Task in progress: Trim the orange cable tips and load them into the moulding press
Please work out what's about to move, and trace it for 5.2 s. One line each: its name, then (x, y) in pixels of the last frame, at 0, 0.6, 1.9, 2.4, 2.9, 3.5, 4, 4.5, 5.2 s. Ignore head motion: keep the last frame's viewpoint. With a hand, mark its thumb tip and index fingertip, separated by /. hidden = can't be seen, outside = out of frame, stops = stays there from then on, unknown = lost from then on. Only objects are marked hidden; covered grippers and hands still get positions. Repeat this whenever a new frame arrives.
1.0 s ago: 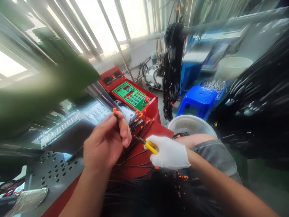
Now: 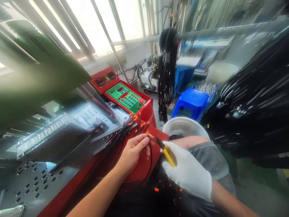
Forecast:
yellow-handled cutters: (166, 153) (162, 154) (191, 134) (184, 139) (177, 143) (157, 151) (156, 151) (173, 137) (157, 148)
black cable with orange tip: (148, 135) (148, 138) (176, 152) hidden hidden hidden hidden hidden hidden
black cable with orange tip: hidden hidden hidden (141, 124) (144, 127) (146, 135) (146, 134) (153, 142) (147, 133)
left hand: (148, 139)/(153, 138) (151, 142)/(148, 145) (158, 154)/(160, 153) (141, 130)/(139, 132) (140, 133)/(140, 132) (149, 139)/(149, 137) (147, 139)/(147, 138) (154, 145)/(153, 143) (149, 138)/(146, 136)
right hand: (167, 163)/(161, 146) (165, 164)/(159, 145) (183, 137)/(183, 131) unknown

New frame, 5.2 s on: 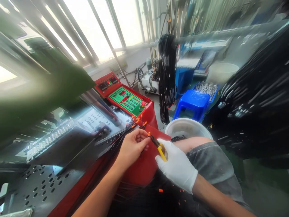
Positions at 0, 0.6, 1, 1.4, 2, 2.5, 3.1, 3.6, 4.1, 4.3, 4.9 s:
yellow-handled cutters: (160, 149) (177, 135) (184, 136) (176, 147) (168, 147) (167, 147) (169, 145) (186, 135) (183, 140) (175, 145) (160, 150)
black cable with orange tip: (149, 134) (164, 156) (161, 146) (161, 146) (161, 146) (161, 146) (161, 146) (161, 146) (161, 146) (161, 146) hidden
black cable with orange tip: hidden hidden (144, 124) (154, 127) (158, 131) (158, 131) (160, 132) (174, 144) hidden hidden hidden
black cable with orange tip: hidden hidden hidden hidden hidden hidden hidden hidden (144, 126) (150, 129) (150, 134)
left hand: (151, 139)/(148, 137) (161, 161)/(164, 151) (145, 132)/(145, 132) (152, 130)/(153, 129) (159, 135)/(159, 135) (159, 135)/(158, 136) (161, 137)/(161, 137) (152, 137)/(154, 138) (144, 129)/(144, 130) (150, 133)/(150, 132) (149, 138)/(151, 137)
right hand: (160, 156)/(158, 141) (171, 138)/(168, 134) (177, 142)/(176, 135) (173, 155)/(169, 146) (167, 154)/(164, 139) (164, 153)/(160, 147) (165, 143)/(163, 141) (180, 139)/(178, 137) (177, 144)/(176, 136) (171, 150)/(168, 141) (160, 157)/(158, 140)

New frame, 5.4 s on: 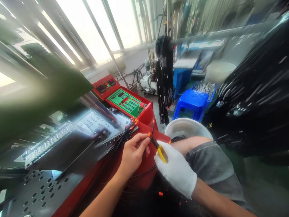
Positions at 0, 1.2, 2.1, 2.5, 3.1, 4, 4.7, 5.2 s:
yellow-handled cutters: (160, 151) (189, 134) (182, 147) (184, 146) (185, 146) (189, 143) (192, 143) (196, 143)
black cable with orange tip: (149, 135) (169, 144) (169, 144) (169, 144) hidden hidden hidden hidden
small bunch of orange-tipped cables: hidden (146, 135) (149, 143) (155, 149) (159, 147) (164, 149) (173, 184) (173, 184)
left hand: (149, 140)/(150, 139) (145, 135)/(146, 134) (143, 148)/(143, 150) (153, 153)/(151, 151) (161, 153)/(159, 149) (160, 152)/(160, 154) (149, 149)/(149, 149) (127, 135)/(127, 135)
right hand: (158, 156)/(155, 145) (184, 134)/(180, 132) (183, 154)/(180, 143) (184, 153)/(181, 143) (185, 152)/(182, 140) (190, 149)/(187, 137) unknown

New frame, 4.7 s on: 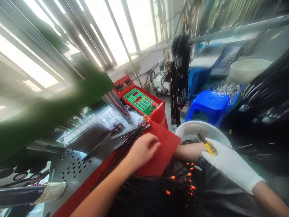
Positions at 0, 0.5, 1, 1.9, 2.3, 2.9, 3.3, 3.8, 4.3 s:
yellow-handled cutters: (204, 145) (208, 144) (193, 149) (198, 133) (201, 140) (179, 153) (177, 154) (178, 152) (184, 149)
few orange-tipped black cables: hidden (142, 124) (143, 121) (169, 149) (165, 148) (166, 145) (165, 144) (165, 143) (165, 147)
left hand: (159, 145)/(160, 145) (139, 130)/(139, 130) (139, 127)/(139, 128) (171, 149)/(172, 152) (169, 143)/(172, 149) (166, 141)/(170, 142) (167, 141)/(170, 142) (165, 140)/(168, 142) (167, 147)/(170, 151)

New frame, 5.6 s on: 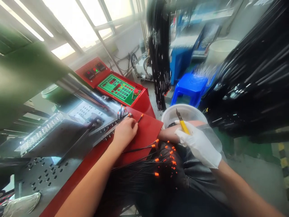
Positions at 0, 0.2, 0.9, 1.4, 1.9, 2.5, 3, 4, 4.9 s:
yellow-handled cutters: (183, 125) (184, 125) (179, 127) (175, 128) (163, 133) (141, 137) (141, 138) (152, 130) (161, 133)
handful of orange-tipped black cables: hidden hidden (120, 119) (120, 112) (124, 111) (124, 114) (122, 115) (124, 115) (133, 120)
left hand: (138, 125)/(137, 126) (140, 126)/(139, 129) (123, 128)/(119, 124) (121, 123)/(122, 123) (124, 124)/(126, 125) (122, 125)/(128, 128) (126, 127)/(126, 128) (126, 128)/(128, 129) (131, 120)/(140, 116)
right hand: (177, 132)/(176, 125) (179, 131)/(177, 124) (173, 134)/(172, 128) (170, 135)/(168, 131) (158, 140)/(156, 135) (139, 147)/(136, 139) (140, 147)/(139, 135) (145, 136)/(145, 130) (154, 141)/(153, 127)

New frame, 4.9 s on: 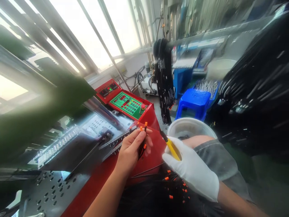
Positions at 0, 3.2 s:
handful of orange-tipped black cables: (144, 134) (152, 141)
left hand: (144, 134)/(151, 130) (134, 137)/(133, 137)

